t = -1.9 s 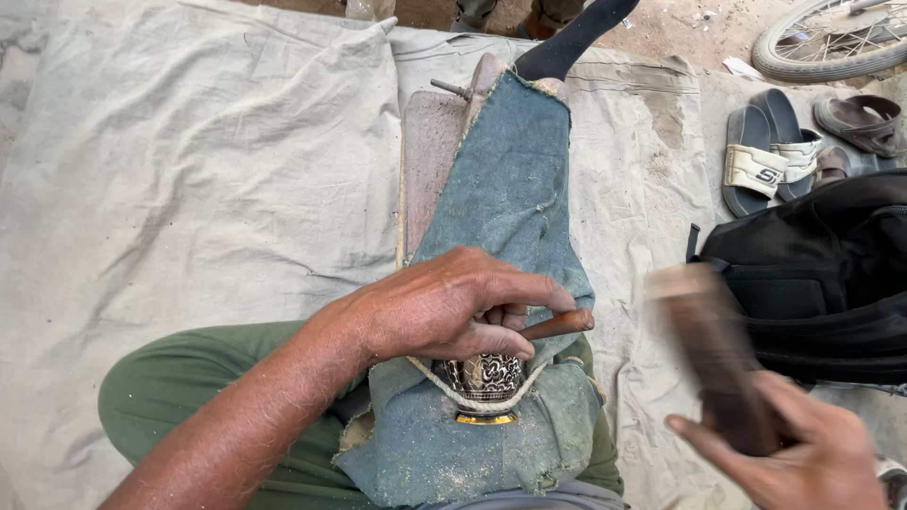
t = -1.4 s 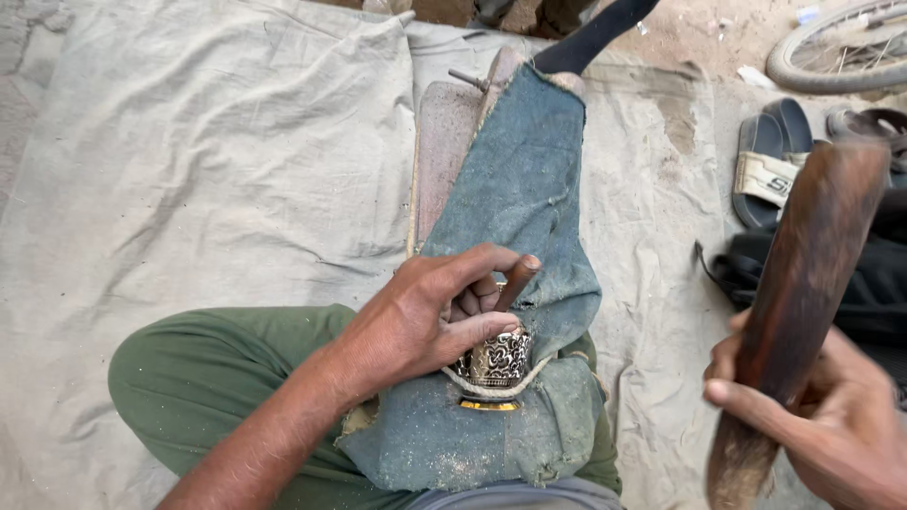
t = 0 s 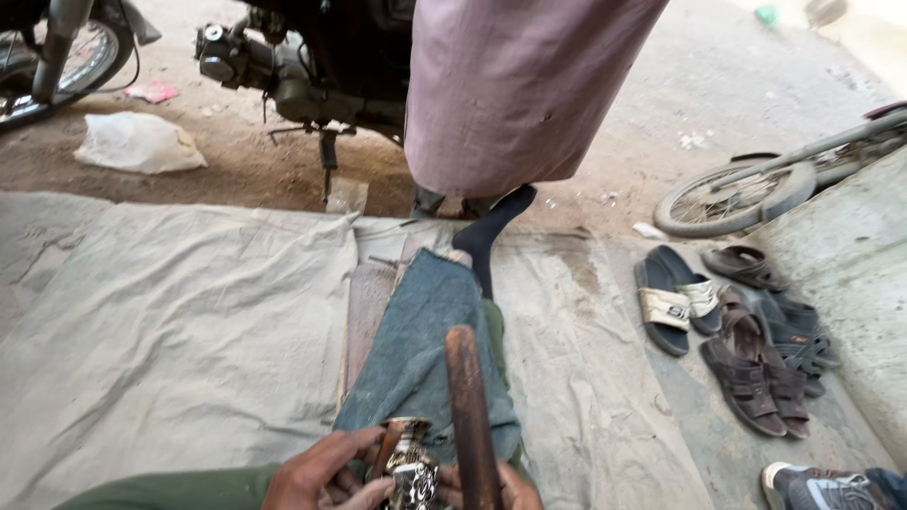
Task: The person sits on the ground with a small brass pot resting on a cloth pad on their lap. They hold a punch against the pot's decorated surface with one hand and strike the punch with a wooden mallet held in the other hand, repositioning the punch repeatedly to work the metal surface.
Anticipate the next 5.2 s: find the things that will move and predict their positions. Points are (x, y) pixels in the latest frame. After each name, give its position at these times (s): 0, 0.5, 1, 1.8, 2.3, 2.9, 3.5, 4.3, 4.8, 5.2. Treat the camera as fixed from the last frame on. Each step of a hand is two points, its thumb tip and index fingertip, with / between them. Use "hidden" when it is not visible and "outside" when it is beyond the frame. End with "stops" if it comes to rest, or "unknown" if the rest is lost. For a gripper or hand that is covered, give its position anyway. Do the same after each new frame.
dark wooden mallet: (473, 432) (457, 428) (570, 444) (567, 399) (553, 409) (592, 362) (593, 391) (576, 423) (558, 446) (576, 436)
small brown punch: (385, 453) (367, 433) (405, 434) (426, 425) (427, 429) (437, 429) (441, 433) (447, 437) stops
left hand: (385, 481)/(380, 422) (372, 446)/(370, 406) (418, 466)/(411, 414) (435, 457)/(425, 396) (433, 462)/(423, 395) (437, 468)/(441, 399) (436, 476)/(448, 405) (438, 476)/(456, 410) (442, 471)/(461, 404) (442, 470)/(464, 402)
right hand: (479, 482)/(460, 443) (438, 485)/(436, 436) (535, 495)/(549, 436) (598, 430)/(594, 393) (596, 433)/(586, 394) (589, 432)/(594, 395) (589, 453)/(591, 414) (586, 466)/(590, 436) (590, 472)/(591, 434) (583, 459)/(591, 434)

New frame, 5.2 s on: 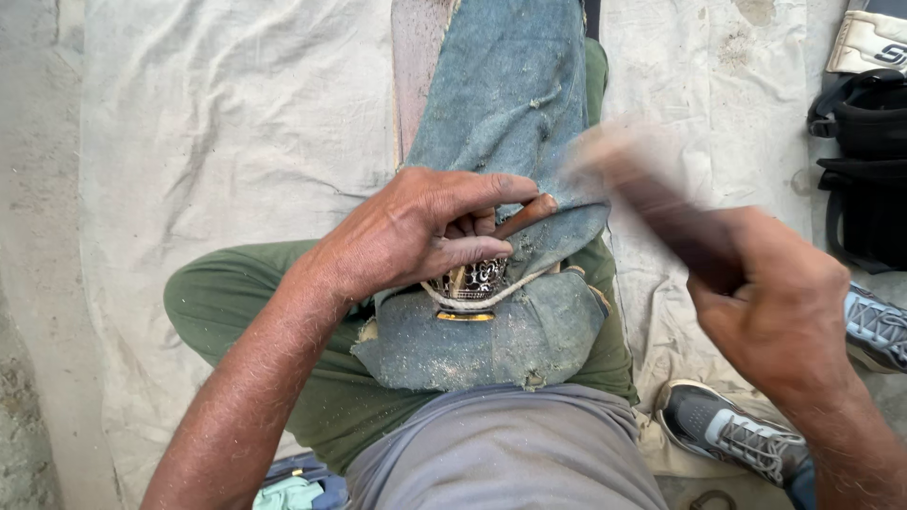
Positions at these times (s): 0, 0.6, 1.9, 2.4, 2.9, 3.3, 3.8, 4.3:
dark wooden mallet: (680, 227) (692, 218) (597, 160) (577, 151) (599, 120) (598, 140) (641, 129) (645, 208)
small brown punch: (520, 221) (522, 223) (438, 235) (450, 227) (454, 229) (457, 228) (463, 229) (470, 234)
left hand: (507, 255)/(539, 183) (508, 256)/(546, 189) (474, 251)/(434, 211) (476, 248)/(441, 194) (480, 256)/(452, 199) (479, 256)/(453, 199) (482, 258)/(462, 199) (483, 259)/(465, 200)
right hand: (680, 252)/(703, 226) (695, 264)/(711, 227) (709, 215)/(685, 143) (706, 200)/(691, 134) (711, 210)/(708, 156) (710, 212)/(707, 153) (720, 236)/(715, 168) (727, 238)/(718, 179)

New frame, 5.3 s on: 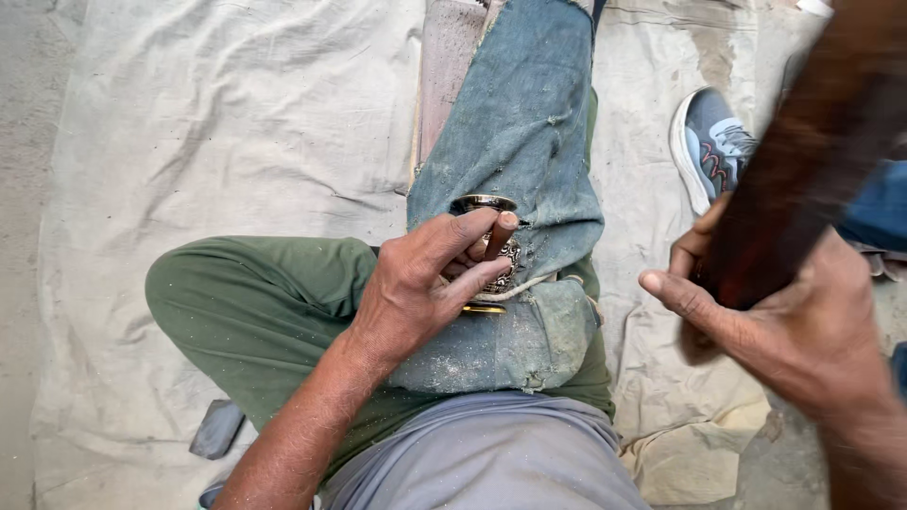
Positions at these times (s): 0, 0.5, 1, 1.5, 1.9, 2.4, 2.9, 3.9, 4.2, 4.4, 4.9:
dark wooden mallet: (794, 177) (671, 242) (740, 219) (778, 214) (820, 215) (757, 257) (690, 295) (644, 137) (605, 115) (597, 154) (601, 102)
small brown punch: (497, 241) (504, 238) (510, 242) (517, 244) (519, 247) (522, 249) (523, 255) (462, 227) (465, 220) (469, 217) (473, 216)
left hand: (504, 268)/(500, 211) (508, 273)/(508, 208) (508, 279)/(520, 217) (509, 279)/(525, 218) (509, 281)/(530, 221) (509, 280)/(538, 216) (509, 284)/(547, 235) (488, 242)/(457, 202) (490, 237)/(459, 193) (490, 240)/(464, 191) (493, 247)/(469, 185)
right hand: (668, 294)/(696, 253) (710, 290)/(732, 263) (725, 304)/(762, 278) (715, 312)/(754, 284) (724, 315)/(753, 297) (706, 328)/(746, 299) (699, 351)/(738, 326) (701, 213)/(710, 168) (705, 178)/(698, 114) (715, 187)/(690, 137) (693, 199)/(692, 153)

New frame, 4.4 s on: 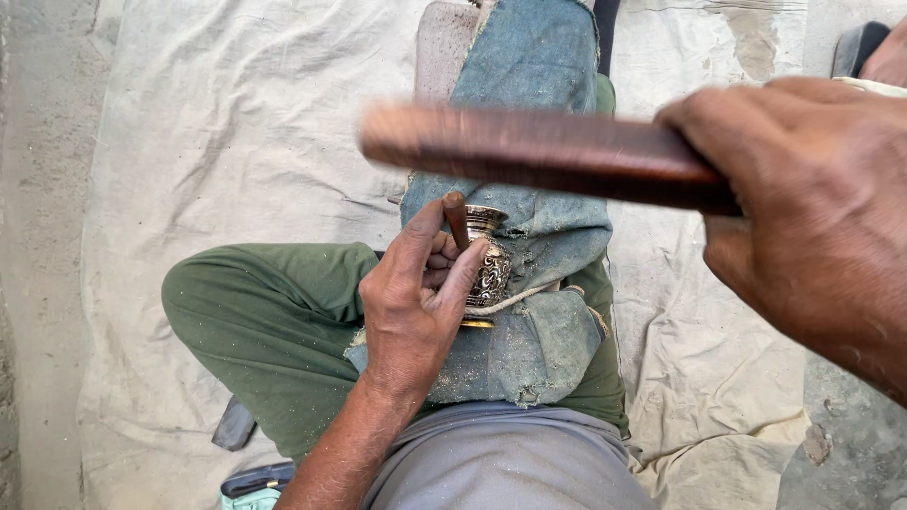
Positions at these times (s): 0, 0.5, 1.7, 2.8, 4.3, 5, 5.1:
dark wooden mallet: (588, 159) (596, 102) (589, 187) (762, 168) (802, 111) (666, 161) (724, 100)
small brown punch: (458, 225) (462, 224) (481, 227) (496, 215) (492, 212) (480, 213) (454, 210)
left hand: (481, 249)/(452, 199) (484, 256)/(457, 193) (491, 260)/(476, 199) (503, 252)/(498, 182) (495, 258)/(502, 186) (488, 250)/(479, 186) (479, 247)/(461, 184)
right hand: (719, 193)/(688, 139) (699, 205)/(697, 155) (685, 226)/(677, 183) (595, 273)/(632, 232) (721, 218)/(746, 175) (764, 209)/(739, 164) (739, 187)/(735, 142)

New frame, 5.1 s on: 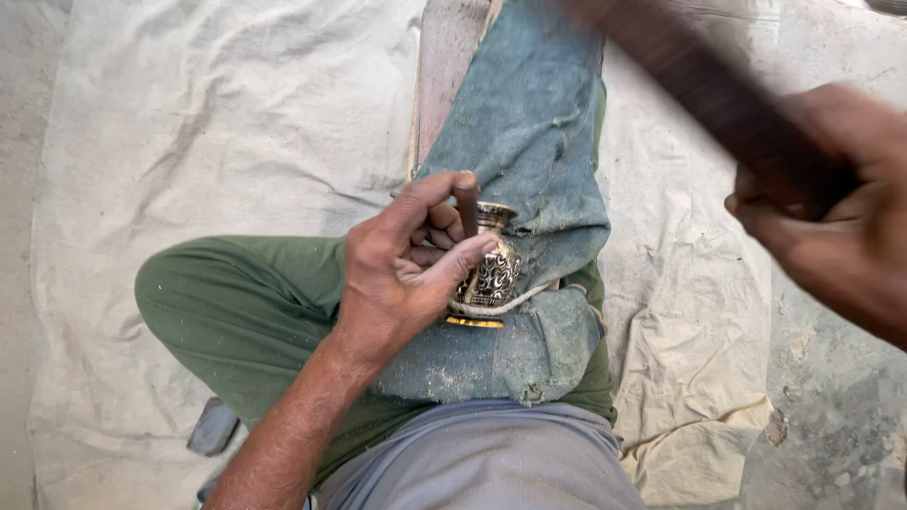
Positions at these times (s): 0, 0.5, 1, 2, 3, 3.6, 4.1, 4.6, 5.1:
dark wooden mallet: (730, 106) (647, 160) (674, 200) (814, 204) (654, 380) (743, 357) (667, 371) (638, 361) (640, 362)
small brown punch: (468, 208) (471, 227) (484, 237) (512, 243) (561, 312) (560, 276) (561, 298) (556, 297) (557, 291)
left hand: (492, 246)/(476, 182) (493, 259)/(469, 211) (498, 261)/(480, 210) (515, 286)/(528, 220) (532, 323)/(588, 310) (533, 301)/(566, 264) (528, 319)/(584, 288) (523, 318)/(588, 290) (531, 317)/(597, 285)
right hand: (740, 191)/(738, 147) (732, 197)/(732, 160) (761, 229)/(747, 193) (713, 309)/(753, 282) (608, 405)/(634, 400) (641, 392)/(673, 375) (604, 405)/(631, 393) (601, 410)/(622, 395) (602, 410)/(627, 405)

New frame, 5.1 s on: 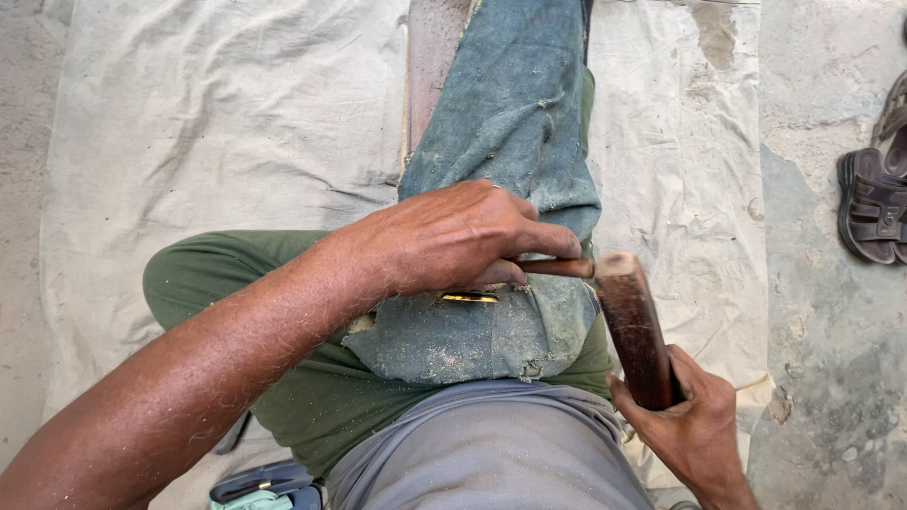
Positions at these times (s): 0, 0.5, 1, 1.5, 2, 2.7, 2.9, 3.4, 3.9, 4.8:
dark wooden mallet: (638, 340) (649, 340) (654, 335) (710, 350) (599, 378) hidden hidden hidden (586, 351) (646, 141)
small brown punch: (550, 266) (548, 265) (545, 263) (547, 266) (386, 211) (405, 246) (404, 251) (409, 246) (417, 207) (492, 197)
left hand: (527, 292)/(588, 258) (522, 291)/(581, 257) (518, 286)/(578, 254) (518, 283)/(572, 254) (406, 245)/(397, 184) (422, 273)/(410, 225) (419, 281)/(403, 231) (418, 273)/(402, 223) (437, 244)/(417, 185) (504, 226)/(490, 166)
right hand: (603, 389)/(627, 382) (614, 389)/(635, 368) (618, 386)/(647, 379) (640, 369)/(664, 362) (615, 346)/(629, 335) (535, 287)/(539, 281) (512, 286)/(510, 276) (507, 289)/(507, 279) (571, 371)/(591, 295) (680, 203)/(690, 158)

